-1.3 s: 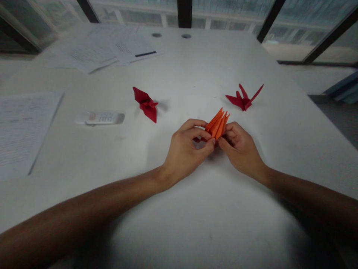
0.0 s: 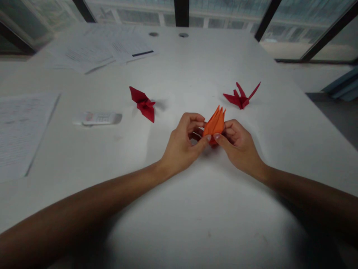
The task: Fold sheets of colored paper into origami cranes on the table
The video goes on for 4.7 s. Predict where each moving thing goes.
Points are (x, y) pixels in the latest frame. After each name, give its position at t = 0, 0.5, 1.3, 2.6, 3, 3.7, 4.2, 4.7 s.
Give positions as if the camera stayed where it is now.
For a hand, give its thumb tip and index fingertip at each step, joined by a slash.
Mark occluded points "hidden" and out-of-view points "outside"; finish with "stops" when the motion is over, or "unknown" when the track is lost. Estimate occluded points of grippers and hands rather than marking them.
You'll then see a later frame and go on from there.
orange origami crane: (214, 126) (212, 129) (211, 133) (211, 135) (212, 134) (210, 133) stops
left hand: (212, 139)/(203, 123) (212, 131)/(202, 124) (210, 132)/(206, 129) (212, 134)/(206, 131) (210, 132)/(206, 131) (207, 131)/(204, 129) (206, 132)/(204, 129) (205, 128)/(202, 127)
right hand: (215, 135)/(218, 133) (217, 133)/(219, 136) (222, 131)/(226, 126) (222, 130)/(219, 125) (222, 129)/(223, 126) (223, 132)/(222, 127) (219, 133)/(220, 130) (226, 123)/(224, 117)

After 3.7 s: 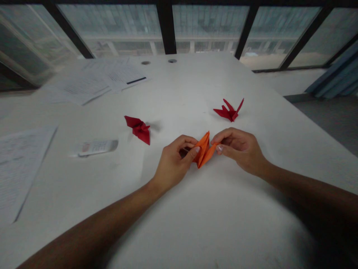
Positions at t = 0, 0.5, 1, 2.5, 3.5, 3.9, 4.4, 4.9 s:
orange origami crane: (205, 151) (205, 149) (206, 146) (214, 150) (203, 129) (211, 133) (200, 143) (193, 135)
left hand: (202, 149)/(199, 147) (201, 150)/(199, 147) (200, 147)/(197, 145) (211, 162)/(208, 148) (181, 133)/(178, 131) (185, 133)/(180, 127) (192, 142)/(189, 135) (172, 135)/(168, 126)
right hand: (216, 149)/(215, 144) (213, 150)/(214, 147) (218, 140)/(216, 134) (212, 151)/(214, 152) (223, 129)/(228, 132) (220, 133)/(224, 136) (209, 151)/(214, 152) (218, 137)/(226, 143)

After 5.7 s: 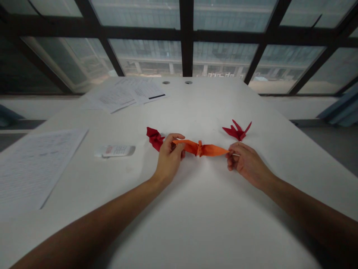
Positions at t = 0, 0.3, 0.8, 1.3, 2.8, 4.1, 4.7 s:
orange origami crane: (200, 149) (196, 138) (179, 128) stops
red origami crane: (238, 133) (238, 133) (238, 133) (238, 133) (213, 154) (212, 158) (211, 164)
left hand: (184, 144)/(184, 140) (181, 140)/(179, 137) (206, 167)/(211, 148) (210, 183)/(216, 182) (202, 151)/(200, 155) (211, 163)/(207, 153) (206, 157)/(208, 153)
right hand: (230, 147)/(232, 152) (229, 149)/(232, 152) (228, 149)/(230, 153) (248, 134)/(258, 126) (231, 157)/(223, 163) (215, 165)/(215, 163) (215, 165)/(216, 162)

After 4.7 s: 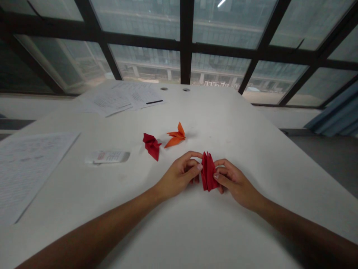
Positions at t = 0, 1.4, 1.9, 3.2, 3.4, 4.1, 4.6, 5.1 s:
red origami crane: (209, 173) (210, 174) (207, 174) (207, 170) (210, 170) (205, 169) (212, 174) (217, 171)
left hand: (204, 166)/(205, 161) (213, 193)/(214, 172) (212, 178)/(203, 174) (211, 176)/(206, 169) (210, 172)/(207, 167) (202, 162)/(201, 162) (204, 164)/(207, 155) (204, 166)/(202, 182)
right hand: (213, 174)/(213, 171) (213, 176)/(214, 177) (215, 175)/(212, 173) (212, 179)/(213, 174) (213, 178)/(213, 175) (214, 185)/(209, 184) (217, 176)/(218, 171) (223, 166)/(223, 165)

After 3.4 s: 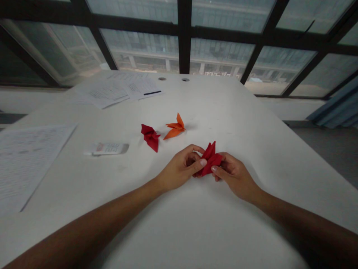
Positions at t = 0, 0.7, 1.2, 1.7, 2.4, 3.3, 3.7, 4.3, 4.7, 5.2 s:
red origami crane: (209, 160) (204, 159) (211, 164) (216, 161) (210, 173) (210, 176) (208, 167) (204, 165) (200, 156) (196, 153)
left hand: (209, 162)/(206, 157) (201, 152)/(200, 152) (202, 154)/(206, 146) (202, 156)/(201, 172) (210, 164)/(203, 174) (214, 170)/(205, 168) (207, 162)/(201, 149) (203, 154)/(195, 146) (197, 149)/(191, 143) (195, 147)/(189, 142)
right hand: (212, 168)/(212, 165) (212, 174)/(207, 173) (216, 166)/(217, 161) (222, 156)/(222, 155) (209, 174)/(221, 170) (213, 172)/(214, 166) (213, 168)/(219, 160) (208, 175)/(205, 166) (212, 169)/(214, 165) (209, 173)/(212, 174)

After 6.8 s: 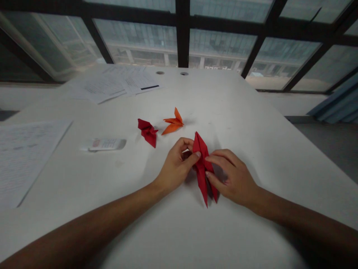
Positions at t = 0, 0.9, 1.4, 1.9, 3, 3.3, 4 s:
red origami crane: (204, 166) (208, 164) (208, 161) (218, 161) (207, 161) (207, 162) (203, 169)
left hand: (203, 153)/(196, 150) (198, 158)/(194, 142) (205, 162)/(192, 133) (200, 153)/(203, 145) (201, 158)/(209, 145) (204, 165)/(202, 165) (202, 156)/(202, 147)
right hand: (209, 173)/(205, 161) (217, 161)/(213, 158) (221, 157)/(215, 157) (219, 154)/(219, 155) (214, 166)/(208, 155) (214, 164)/(206, 156) (208, 170)/(220, 168)

